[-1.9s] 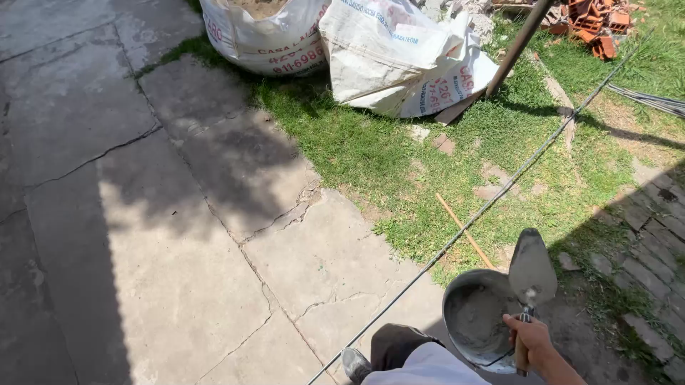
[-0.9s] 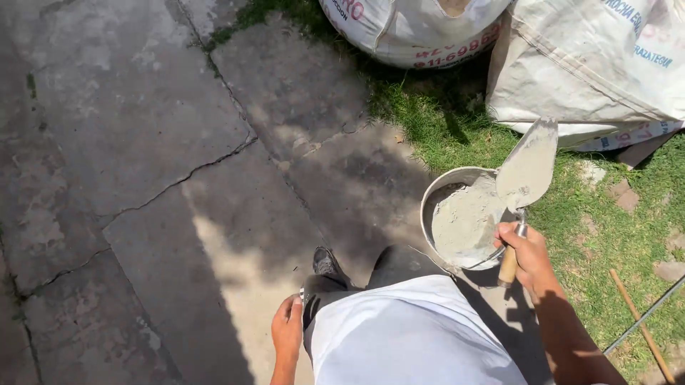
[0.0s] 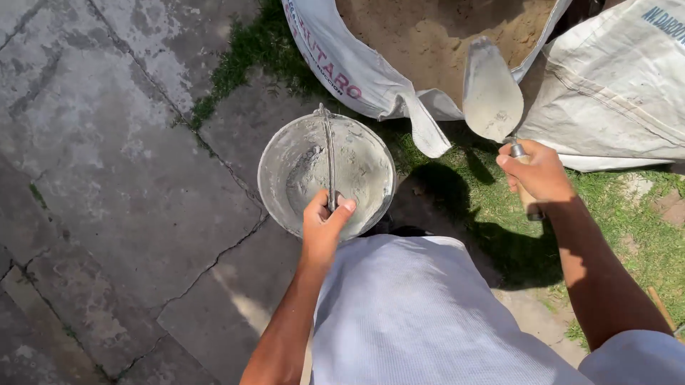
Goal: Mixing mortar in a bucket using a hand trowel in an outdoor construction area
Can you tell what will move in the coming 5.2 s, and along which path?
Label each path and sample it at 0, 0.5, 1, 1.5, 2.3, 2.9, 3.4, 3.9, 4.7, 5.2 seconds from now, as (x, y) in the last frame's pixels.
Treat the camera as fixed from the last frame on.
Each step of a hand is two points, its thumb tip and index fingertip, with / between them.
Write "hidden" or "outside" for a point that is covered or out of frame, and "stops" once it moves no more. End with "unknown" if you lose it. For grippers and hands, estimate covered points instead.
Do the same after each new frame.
gray mortar bucket: (326, 176) (349, 41) (375, 48) (369, 77) (367, 54) (375, 64) (375, 59) (378, 60) (374, 54) (375, 53)
wooden-handled trowel: (497, 109) (473, 70) (448, 46) (455, 44) (402, 30) (412, 20) (417, 27) (419, 44) (407, 41) (390, 55)
left hand: (352, 203)/(347, 208) (359, 40)/(343, 48) (313, 15)/(312, 37) (307, 68)/(306, 79) (310, 45)/(291, 24) (322, 48)/(325, 27) (318, 44)/(322, 26) (318, 45)/(322, 27) (309, 32)/(314, 11) (299, 35)/(303, 19)
right hand: (498, 164)/(501, 162) (488, 94)/(499, 104) (447, 43)/(452, 51) (451, 56)/(457, 60) (434, 42)/(431, 39) (450, 31)/(450, 29) (465, 18)/(471, 24) (465, 40)/(459, 40) (434, 41)/(436, 42) (423, 57)/(414, 51)

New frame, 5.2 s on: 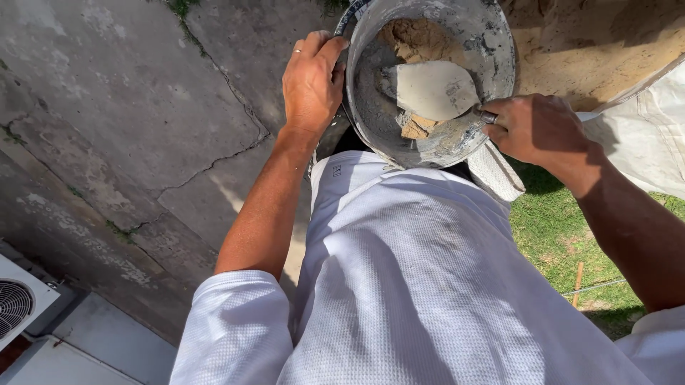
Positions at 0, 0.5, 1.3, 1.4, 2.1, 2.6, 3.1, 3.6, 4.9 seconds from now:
gray mortar bucket: (430, 79) (428, 79) (424, 73) (425, 74) (428, 65) (428, 65) (428, 65) (421, 76) (413, 84)
wooden-handled trowel: (447, 96) (433, 92) (431, 105) (431, 109) (464, 96) (491, 98) (519, 152) (540, 117) (573, 29)
small stone lump: hidden hidden hidden hidden (366, 66) (390, 50) (636, 128) hidden hidden
left hand: (334, 63)/(344, 40) (337, 67)/(341, 44) (355, 87)/(350, 64) (354, 83)/(352, 63) (369, 79)/(375, 58) (380, 74)/(386, 54) (609, 144)/(623, 116) (385, 97)/(389, 62) (343, 95)/(326, 60)
right hand: (484, 124)/(478, 102) (468, 130)/(469, 103) (475, 153)/(475, 129) (474, 156)/(476, 132) (497, 161)/(504, 142) (511, 163)/(510, 144) (520, 200)/(505, 192) (555, 164)/(550, 172) (574, 42)/(556, 70)

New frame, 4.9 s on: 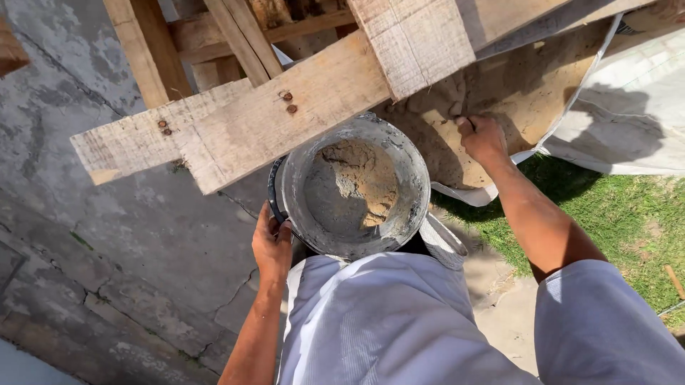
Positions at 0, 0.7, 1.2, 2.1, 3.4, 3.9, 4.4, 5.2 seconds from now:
wooden-handled trowel: (458, 107) (390, 162) (528, 145) (443, 125) (446, 122) (404, 144) (461, 81) (439, 81)
right hand: (464, 115)/(462, 139) (433, 192)/(451, 172) (539, 176)/(548, 185) (467, 170)/(474, 166) (464, 154)/(457, 165) (443, 192)/(451, 183) (465, 89)/(474, 104) (448, 100)/(446, 120)

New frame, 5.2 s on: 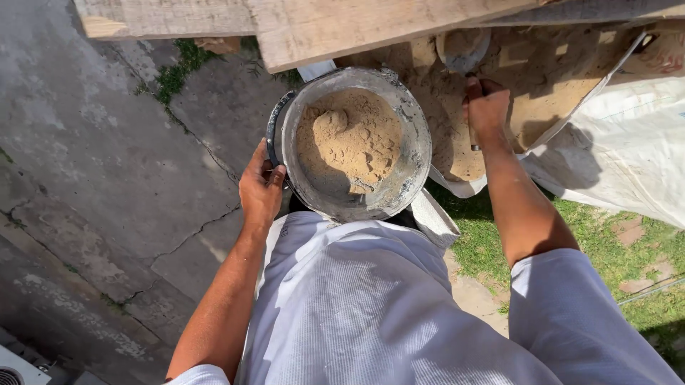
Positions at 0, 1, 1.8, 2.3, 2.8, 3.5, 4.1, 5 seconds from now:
wooden-handled trowel: (466, 56) (390, 159) (485, 54) (488, 78) (434, 129) (466, 125) (492, 76) (506, 92)
right hand: (468, 79)/(462, 98) (424, 180)/(437, 166) (487, 32)/(479, 46) (496, 114)/(487, 126) (462, 182)/(471, 176) (476, 144)/(470, 152) (495, 104)/(489, 113) (531, 138)/(533, 129)

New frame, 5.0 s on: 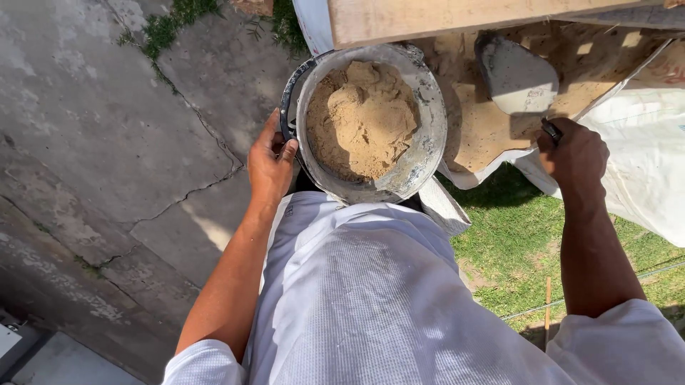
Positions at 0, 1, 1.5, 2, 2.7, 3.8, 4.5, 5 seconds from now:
gray mortar bucket: (370, 123) (364, 132) (370, 120) (377, 122) (371, 139) (370, 136) (366, 140) (376, 122)
wooden-handled trowel: (524, 88) (493, 77) (472, 106) (538, 79) (497, 81) (558, 82) (508, 101) (425, 129)
left hand: (292, 143)/(278, 111) (292, 143)/(276, 114) (294, 144)/(282, 107) (298, 143)/(283, 108) (300, 145)/(283, 111) (299, 145)/(282, 113) (302, 144)/(283, 115) (306, 141)/(289, 108)
right hand: (542, 137)/(545, 129) (502, 97)/(492, 108) (501, 164)/(508, 177) (549, 129)/(546, 129) (504, 82)/(493, 94) (550, 120)/(551, 117) (507, 97)/(498, 107) (458, 173)/(463, 163)

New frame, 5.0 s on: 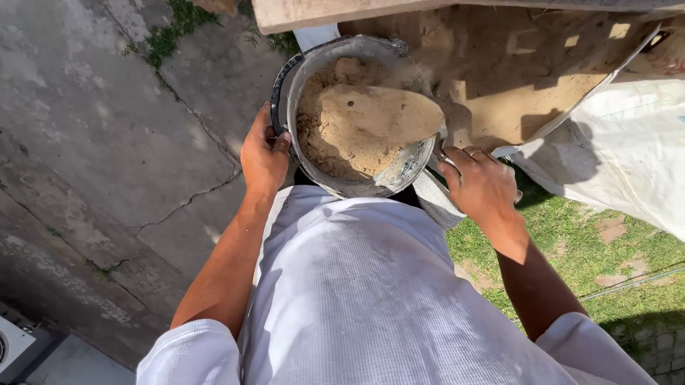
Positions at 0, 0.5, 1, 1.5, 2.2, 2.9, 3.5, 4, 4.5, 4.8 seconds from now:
gray mortar bucket: (362, 117) (368, 122) (317, 150) (241, 164) (237, 150) stops
wooden-handled trowel: (407, 121) (472, 118) (394, 177) (319, 216) (248, 161) (213, 147) (203, 167) (215, 169) (210, 159) (228, 178)
left hand: (287, 135)/(268, 103) (311, 107)/(312, 107) (310, 211)/(291, 225) (219, 193)/(219, 200) (223, 183)/(229, 189) (240, 263)/(238, 254) unknown
right hand: (440, 164)/(446, 153) (491, 178)/(492, 167) (427, 230)/(433, 224) (323, 275)/(335, 254) (270, 195)/(266, 174) (229, 150)/(233, 142) (190, 162)/(191, 151) (220, 169)/(226, 163) (212, 156)/(218, 150) (233, 178)/(240, 173)

